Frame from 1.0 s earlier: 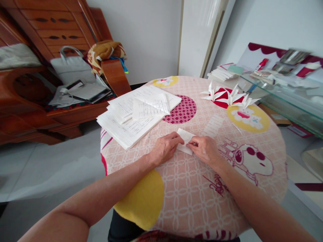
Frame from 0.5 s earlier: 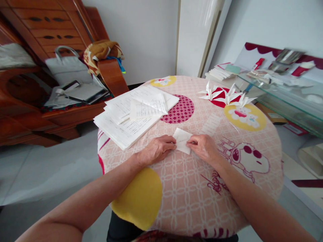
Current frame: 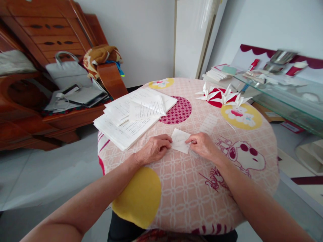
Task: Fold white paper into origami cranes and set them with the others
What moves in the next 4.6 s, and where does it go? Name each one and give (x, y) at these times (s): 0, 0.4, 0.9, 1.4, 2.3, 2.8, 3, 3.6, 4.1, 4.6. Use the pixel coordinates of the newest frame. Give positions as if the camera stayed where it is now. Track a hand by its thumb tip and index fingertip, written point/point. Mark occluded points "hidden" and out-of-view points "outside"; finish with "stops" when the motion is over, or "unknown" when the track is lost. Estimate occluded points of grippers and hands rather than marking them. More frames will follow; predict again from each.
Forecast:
left hand: (165, 147)/(170, 152) (181, 134)/(185, 130) (180, 128)/(177, 129) (187, 140)/(185, 138) (175, 137)/(181, 134) (178, 148)/(183, 143) (178, 152)/(182, 144) (177, 146)/(181, 147) (178, 147)/(180, 147) (176, 142)/(175, 145)
right hand: (193, 145)/(185, 144) (192, 143)/(184, 143) (188, 137)/(189, 135) (188, 137)/(189, 138) (191, 141)/(189, 138) (190, 143)/(181, 144) (186, 148)/(181, 146) (183, 148)/(183, 150) (184, 146)/(184, 151) (184, 144)/(183, 147)

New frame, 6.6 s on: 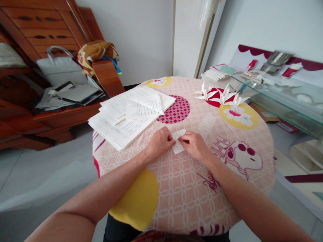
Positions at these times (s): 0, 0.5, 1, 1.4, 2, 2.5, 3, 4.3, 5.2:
left hand: (172, 140)/(170, 143) (172, 140)/(170, 144) (172, 141)/(175, 137) (174, 142)/(180, 142) (175, 142)/(182, 146) (176, 142)/(181, 146) (176, 146)/(185, 146) stops

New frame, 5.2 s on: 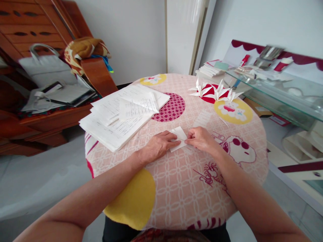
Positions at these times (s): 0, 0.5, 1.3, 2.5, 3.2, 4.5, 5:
small folded white origami paper: (178, 139) (177, 139) (176, 142) (180, 130) (177, 140) (181, 143) (180, 142)
left hand: (173, 145)/(180, 144) (166, 144)/(170, 149) (172, 140)/(173, 127) (179, 129)/(178, 119) (176, 136)/(178, 125) (174, 150)/(181, 142) (174, 150)/(182, 142)
right hand: (186, 142)/(190, 142) (187, 141)/(189, 142) (186, 143)/(188, 141) (180, 134)/(188, 142) (183, 138)/(180, 136) (183, 137)/(183, 140) (183, 137)/(183, 140)

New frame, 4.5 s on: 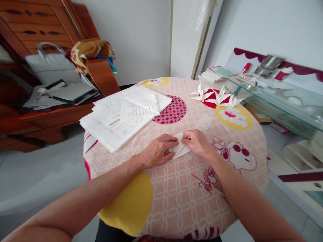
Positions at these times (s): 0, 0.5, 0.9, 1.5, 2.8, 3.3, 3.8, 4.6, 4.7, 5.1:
left hand: (174, 153)/(181, 145) (174, 153)/(182, 145) (174, 153)/(182, 146) (174, 152)/(182, 147) (174, 153)/(182, 146) (175, 153)/(181, 147) (174, 152)/(182, 147) (174, 151)/(182, 147) (175, 151)/(182, 147) (175, 143)/(179, 133)
right hand: (183, 140)/(183, 143) (183, 140)/(183, 143) (183, 140)/(183, 143) (184, 144)/(184, 143) (189, 152)/(181, 152) (187, 155)/(180, 156) (183, 160)/(178, 163) (190, 148)/(184, 144) (190, 147)/(185, 143) (186, 140)/(187, 139)

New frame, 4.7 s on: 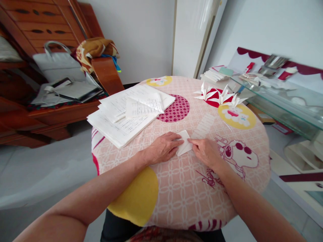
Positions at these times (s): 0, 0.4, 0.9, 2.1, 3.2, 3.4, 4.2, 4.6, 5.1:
left hand: (178, 148)/(185, 144) (179, 140)/(182, 131) (178, 138)/(183, 135) (184, 137)/(182, 137) (185, 141)/(184, 139) (184, 140)/(183, 139) (182, 136)/(181, 136) stops
right hand: (193, 145)/(188, 141) (189, 138)/(190, 137) (185, 145)/(188, 142) (191, 139)/(191, 141) (187, 140)/(188, 143) (186, 142)/(186, 144) (183, 144)/(181, 144) (181, 145)/(180, 146) (179, 147)/(178, 143)

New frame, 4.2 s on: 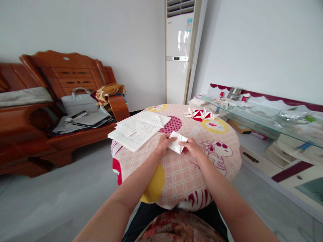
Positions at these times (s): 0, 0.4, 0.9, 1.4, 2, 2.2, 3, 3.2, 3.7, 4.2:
small folded white origami paper: (177, 143) (176, 141) (178, 141) (179, 142) (172, 137) (176, 140) (177, 144) (177, 145) (175, 146) (171, 142)
left hand: (177, 139)/(177, 140) (176, 137)/(175, 139) (177, 137)/(175, 140) (179, 138)/(178, 139) (172, 134)/(171, 136) (175, 136)/(174, 138) (177, 140)/(177, 140) (178, 140)/(176, 141) (178, 140)/(176, 142) (172, 136)/(170, 138)

